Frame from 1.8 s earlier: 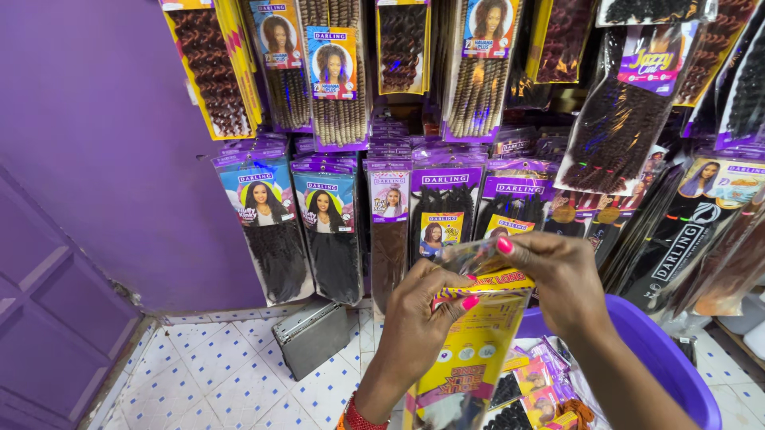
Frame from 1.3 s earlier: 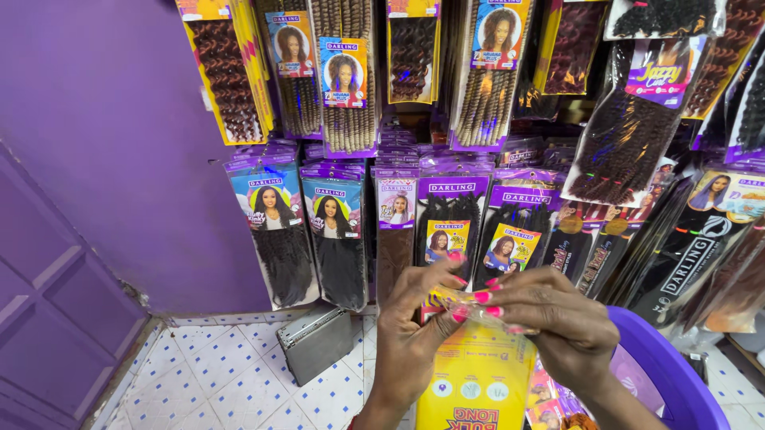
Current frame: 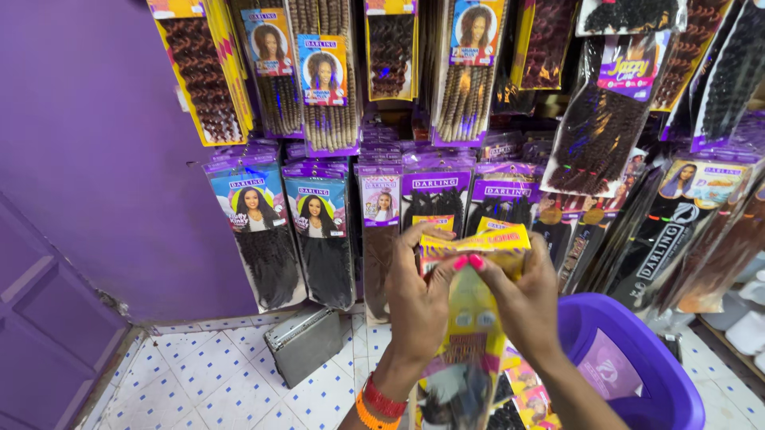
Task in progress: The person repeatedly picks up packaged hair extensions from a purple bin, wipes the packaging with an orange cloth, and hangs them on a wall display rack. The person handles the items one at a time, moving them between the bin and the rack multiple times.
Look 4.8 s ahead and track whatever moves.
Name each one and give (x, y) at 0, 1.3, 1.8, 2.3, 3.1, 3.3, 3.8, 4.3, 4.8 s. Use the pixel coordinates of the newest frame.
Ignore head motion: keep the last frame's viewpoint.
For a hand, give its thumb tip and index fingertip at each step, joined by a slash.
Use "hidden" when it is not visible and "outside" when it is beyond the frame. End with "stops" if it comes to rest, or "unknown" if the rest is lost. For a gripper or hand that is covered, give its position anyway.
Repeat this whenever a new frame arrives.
long yellow pack of black curly hair: (464, 340) (486, 245) (474, 306) (341, 305) (243, 125) (210, 91) (190, 39) (198, 41) (215, 79)
left hand: (455, 255)/(432, 224) (461, 328)/(451, 275) (455, 302)/(445, 280) (306, 227)/(312, 223) (237, 207)/(232, 209) (200, 147)/(184, 127) (172, 76)/(154, 49) (193, 6)/outside (261, 135)/(251, 110)
right hand: (476, 260)/(492, 238) (466, 340)/(469, 294) (515, 229)/(512, 231) (341, 238)/(346, 227) (233, 20)/(234, 24) outside outside outside (262, 137)/(261, 117)

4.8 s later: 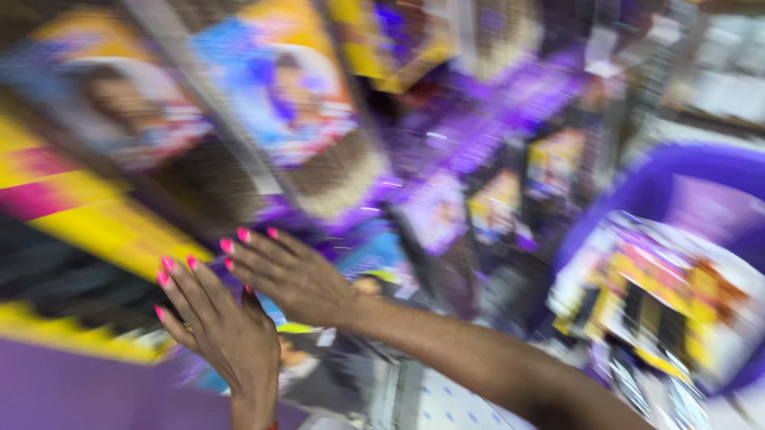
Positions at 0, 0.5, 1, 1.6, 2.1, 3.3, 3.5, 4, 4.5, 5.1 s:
orange cloth: (717, 293) (717, 293) (717, 293) (738, 279) (731, 288) (753, 308) (755, 320) (757, 322) outside (747, 203)
short yellow pack of black curly hair: hidden hidden (676, 382) (676, 382) (658, 357) (659, 348) (657, 356) (642, 342) (629, 306) (675, 283)
short yellow pack of black curly hair: hidden hidden (627, 378) (627, 378) (627, 378) (627, 378) (627, 378) (736, 355) (736, 290) (751, 258)
left hand: (251, 289)/(199, 263) (668, 384)/(658, 346) (708, 356)/(678, 340) (741, 346)/(709, 317) (694, 333)/(690, 325) (692, 339)/(685, 331) (690, 352)/(681, 342) (675, 355)/(671, 351) (699, 307)/(661, 309) (746, 264)/(708, 254)
right hand: (260, 292)/(232, 261) (686, 383)/(678, 363) (761, 343)/outside (734, 294)/(738, 298) (714, 326)/(720, 309) (748, 339)/(734, 332) (745, 354)/(733, 349) (756, 364)/(730, 343) outside (736, 221)/(727, 205)

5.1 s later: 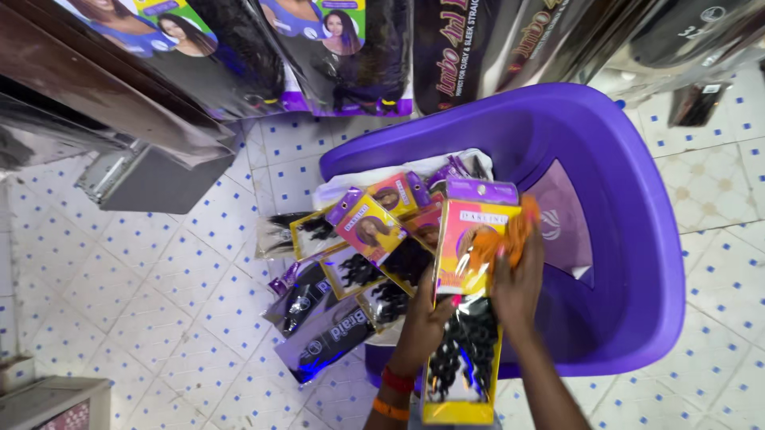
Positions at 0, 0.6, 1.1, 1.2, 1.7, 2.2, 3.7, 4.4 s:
orange cloth: (502, 239) (391, 253) (418, 350) (460, 313) (426, 269) (379, 251) hidden hidden
short yellow pack of black curly hair: (388, 242) (388, 242) (388, 242) (388, 242) (390, 281) (310, 274) hidden hidden
short yellow pack of black curly hair: (469, 299) (382, 303) (315, 290) (330, 301) (369, 287) outside hidden hidden
left hand: (454, 301)/(437, 260) (386, 292)/(379, 265) (329, 286)/(319, 271) (342, 292)/(331, 278) (384, 285)/(381, 294) (321, 367)/(298, 326) unknown
right hand: (499, 248)/(522, 222) (417, 283)/(396, 249) (440, 376)/(430, 374) (474, 321)/(467, 310) (417, 282)/(424, 266) (377, 262)/(376, 252) unknown

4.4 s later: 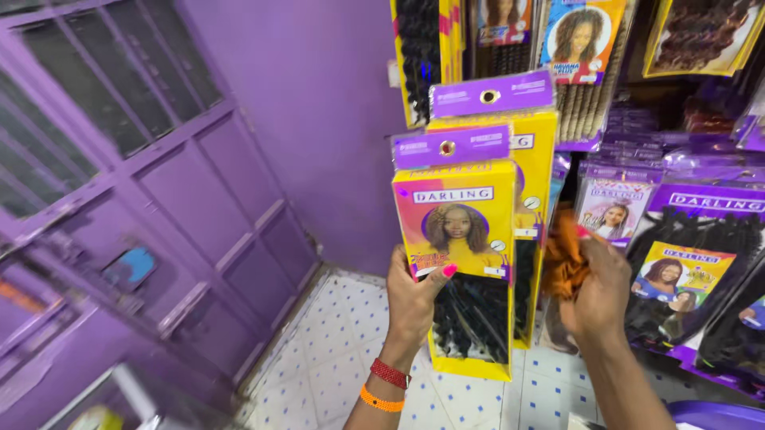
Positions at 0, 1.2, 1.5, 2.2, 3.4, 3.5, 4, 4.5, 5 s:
orange cloth: (563, 257) outside outside outside outside outside (536, 90) (572, 284) outside
short yellow pack of black curly hair: (528, 197) outside outside outside hidden hidden hidden hidden hidden
short yellow pack of black curly hair: (461, 257) (462, 30) (464, 24) outside outside outside outside outside hidden
left hand: (454, 264)/(431, 246) (442, 20)/(439, 31) (442, 12)/(440, 22) outside/(453, 2) outside outside (486, 79)/(492, 46) (556, 279)/(562, 252) outside
right hand: (582, 237)/(565, 228) outside outside outside outside outside (497, 81)/(500, 57) (568, 273)/(573, 270) outside

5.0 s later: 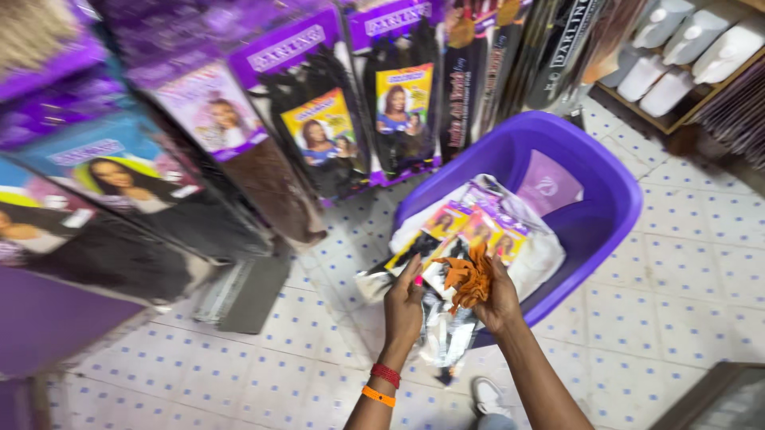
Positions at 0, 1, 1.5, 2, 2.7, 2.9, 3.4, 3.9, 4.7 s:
orange cloth: (467, 278) (489, 224) (489, 215) (489, 204) (490, 183) (494, 187) (464, 229) (534, 206) (479, 214)
yellow hair pack with swirl-patterned back: hidden (460, 266) (465, 259) (515, 254) (500, 249) (494, 247) (444, 271) (438, 271) (446, 230)
yellow pack of black wavy hair: (428, 239) (428, 239) (428, 239) (428, 239) (428, 239) (428, 239) (428, 239) (514, 187) (485, 235)
left hand: (420, 280)/(418, 256) (442, 290)/(440, 288) (449, 286)/(447, 283) (528, 299)/(518, 275) (498, 259)/(481, 231) (496, 261)/(477, 231) (451, 284)/(430, 263) (434, 277)/(420, 266) (483, 247)/(468, 219)
right hand: (495, 255)/(471, 253) (479, 239)/(476, 227) (492, 239)/(491, 222) (523, 249)/(521, 243) (486, 200)/(485, 189) (491, 203)/(493, 192) (456, 223)/(460, 237) (531, 199)/(530, 203) (470, 224)/(470, 211)

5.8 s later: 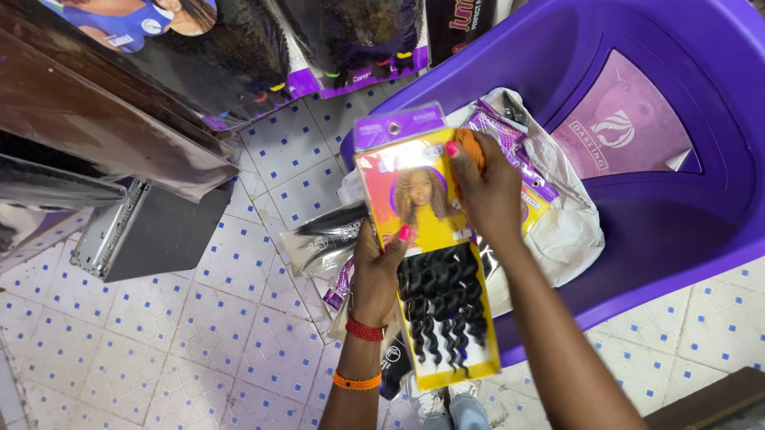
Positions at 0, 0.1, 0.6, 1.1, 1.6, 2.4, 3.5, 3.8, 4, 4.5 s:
orange cloth: (467, 148) (458, 177) (457, 305) (453, 277) (457, 360) hidden hidden hidden hidden hidden
yellow hair pack with swirl-patterned back: hidden hidden (394, 195) (420, 330) hidden hidden hidden hidden hidden hidden
yellow pack of black wavy hair: (424, 245) (415, 231) (439, 225) (415, 242) (335, 409) hidden hidden hidden hidden hidden
left hand: (405, 229)/(399, 212) (382, 219)/(377, 202) (422, 251)/(402, 237) (413, 275)/(397, 259) (331, 362)/(293, 301) unknown
right hand: (454, 163)/(459, 152) (443, 187)/(442, 180) (439, 307)/(445, 298) (441, 266)/(447, 263) (428, 388)/(429, 345) unknown

